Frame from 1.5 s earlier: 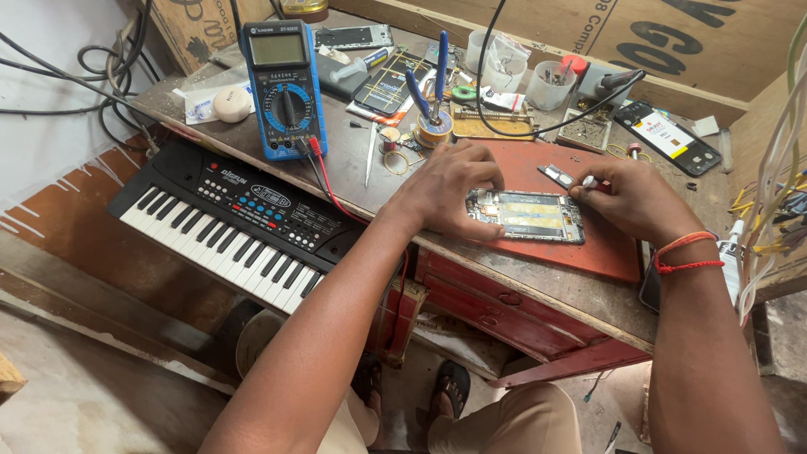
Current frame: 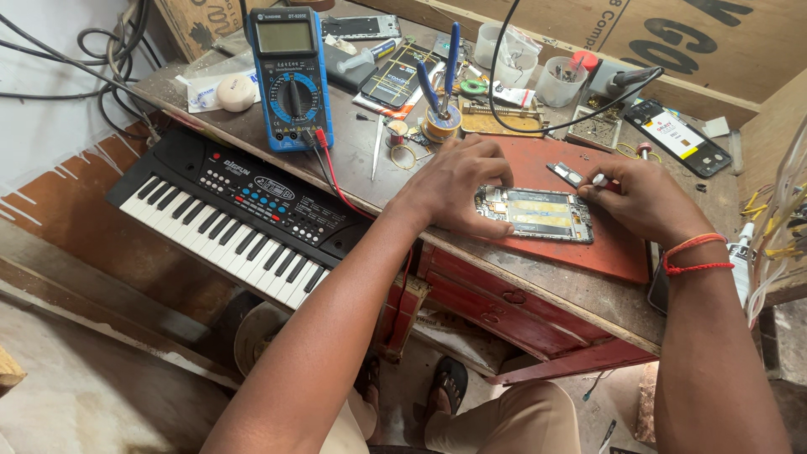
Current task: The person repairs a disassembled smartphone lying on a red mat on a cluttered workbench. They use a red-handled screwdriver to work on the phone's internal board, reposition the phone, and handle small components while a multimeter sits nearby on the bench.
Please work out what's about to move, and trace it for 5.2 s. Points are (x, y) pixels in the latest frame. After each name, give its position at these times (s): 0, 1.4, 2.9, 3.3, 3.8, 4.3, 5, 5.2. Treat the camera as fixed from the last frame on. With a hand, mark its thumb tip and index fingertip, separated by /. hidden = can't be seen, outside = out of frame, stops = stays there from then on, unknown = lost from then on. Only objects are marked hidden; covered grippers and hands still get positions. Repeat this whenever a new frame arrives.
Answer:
red-handled screwdriver with white cap: (612, 184) (615, 184) (640, 144) (643, 151) (626, 149) stops
right hand: (583, 194)/(585, 188) (583, 194)/(584, 189) (650, 150)/(623, 131) (637, 145)/(665, 110) (624, 142)/(666, 113) (623, 143)/(661, 115) stops

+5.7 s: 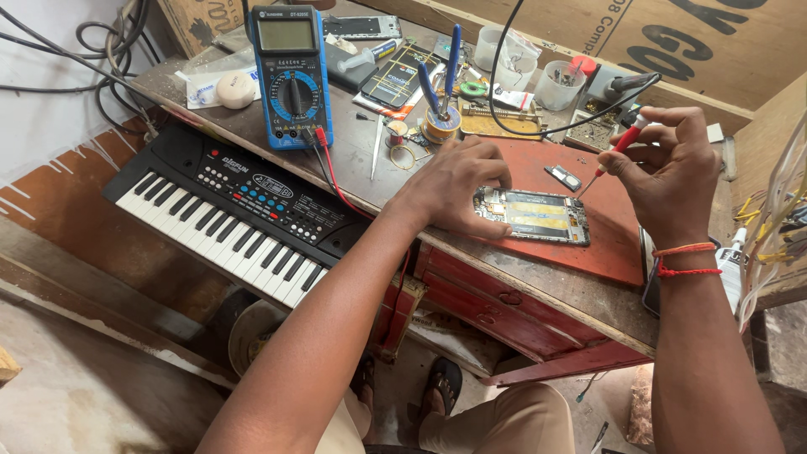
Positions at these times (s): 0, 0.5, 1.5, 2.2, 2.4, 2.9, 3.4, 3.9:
right hand: (605, 151)/(645, 122) (615, 142)/(642, 123) (621, 154)/(642, 144) (605, 148)/(633, 142) (614, 151)/(641, 139) (614, 143)/(648, 139) (614, 145)/(644, 140) (617, 132)/(651, 135)

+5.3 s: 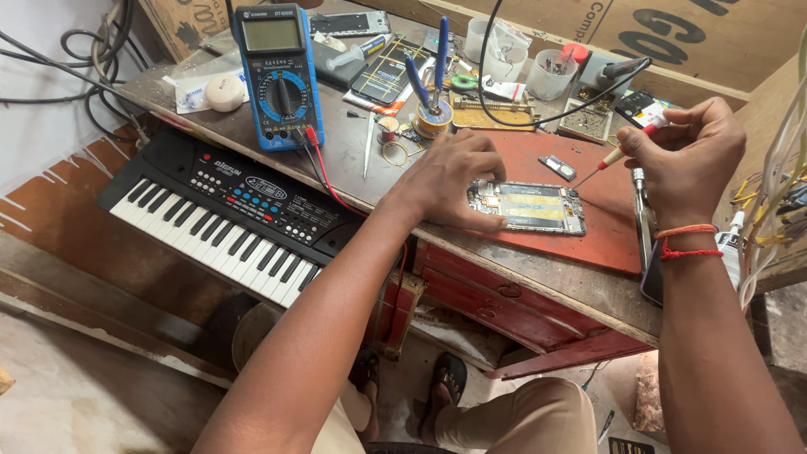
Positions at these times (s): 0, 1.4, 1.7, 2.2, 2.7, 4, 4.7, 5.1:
left hand: (499, 223)/(491, 183) (551, 146)/(551, 142) (549, 146)/(549, 142) (557, 143)/(553, 140) (554, 142)/(546, 143) (572, 133)/(567, 141) (564, 137)/(561, 141) (570, 133)/(564, 140)
right hand: (627, 127)/(665, 126) (595, 134)/(604, 136) (594, 134)/(603, 138) (596, 135)/(604, 135) (596, 135)/(604, 136) (579, 137)/(585, 130) (568, 154)/(580, 140) (580, 141)/(585, 132)

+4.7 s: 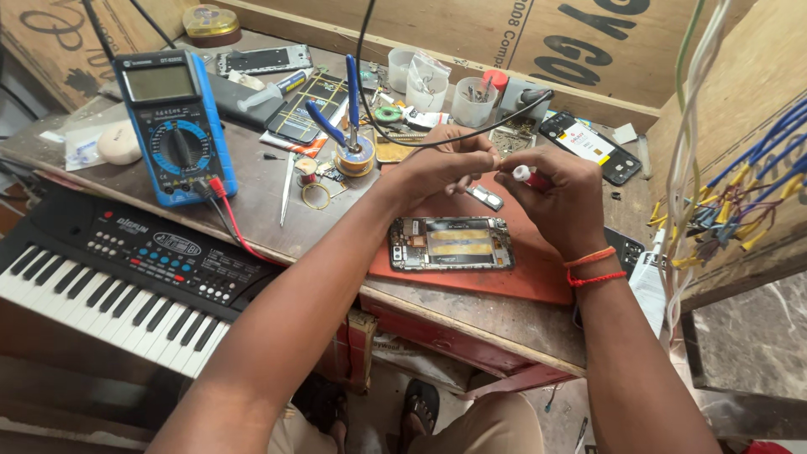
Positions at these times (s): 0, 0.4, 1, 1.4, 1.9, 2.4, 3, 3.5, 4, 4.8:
red-handled screwdriver with white cap: (537, 182) (536, 176) (543, 177) (546, 178) (525, 195) (482, 240) (478, 222) (465, 217) (462, 216) (470, 215)
left hand: (494, 162)/(492, 165) (498, 158)/(495, 164) (502, 161)/(499, 168) (506, 158)/(503, 164) (489, 160)/(483, 151) (486, 137)/(478, 138) (484, 142)/(477, 141) (479, 133)/(472, 133) stops
right hand: (499, 178)/(508, 165) (508, 166)/(510, 157) (511, 168)/(516, 161) (515, 166)/(522, 161) (502, 201)/(502, 191) (471, 251)/(457, 239) (463, 236)/(455, 226) (455, 229)/(443, 214) (453, 231)/(444, 219) (459, 230)/(445, 216)

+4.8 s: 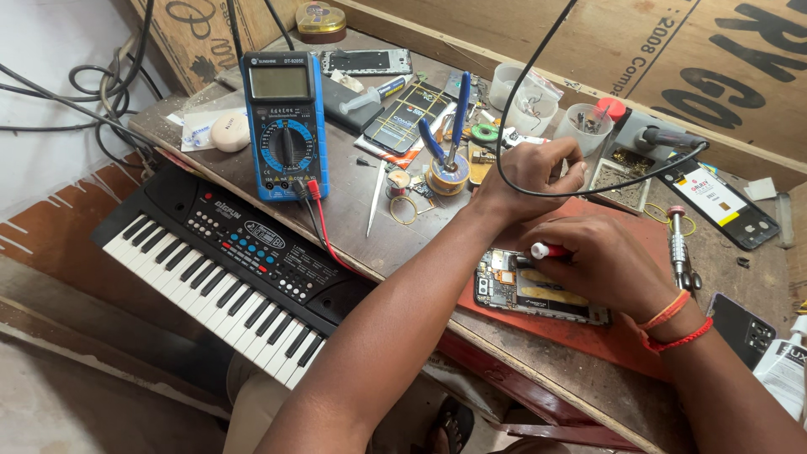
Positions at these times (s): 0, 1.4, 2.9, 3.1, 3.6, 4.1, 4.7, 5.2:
red-handled screwdriver with white cap: (555, 251) (572, 243) (550, 206) (549, 207) (551, 206) (550, 208) (538, 214) (536, 218)
left hand: (583, 168)/(573, 164) (584, 164)/(572, 161) (501, 294)/(492, 235) stops
right hand: (540, 264)/(527, 247) (570, 241)/(562, 227) (554, 201)/(590, 170) (555, 199)/(591, 170) (557, 198)/(593, 170) (553, 202)/(588, 171) (549, 207)/(568, 183) (529, 196)/(560, 180)

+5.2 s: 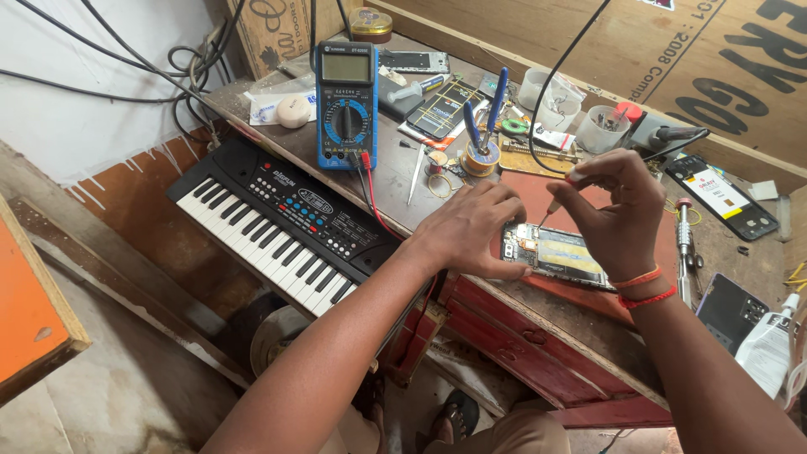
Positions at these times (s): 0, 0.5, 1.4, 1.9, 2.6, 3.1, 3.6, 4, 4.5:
red-handled screwdriver with white cap: (556, 203) (555, 200) (553, 198) (564, 198) (639, 193) (646, 199) (638, 198) (637, 196) (616, 188)
right hand: (551, 183)/(580, 169) (559, 192)/(579, 179) (562, 179)/(577, 169) (568, 177)/(601, 171) (628, 208)/(626, 209) (625, 208)/(625, 199) (635, 204)/(622, 202) (627, 198)/(621, 198) (614, 194)/(611, 190)

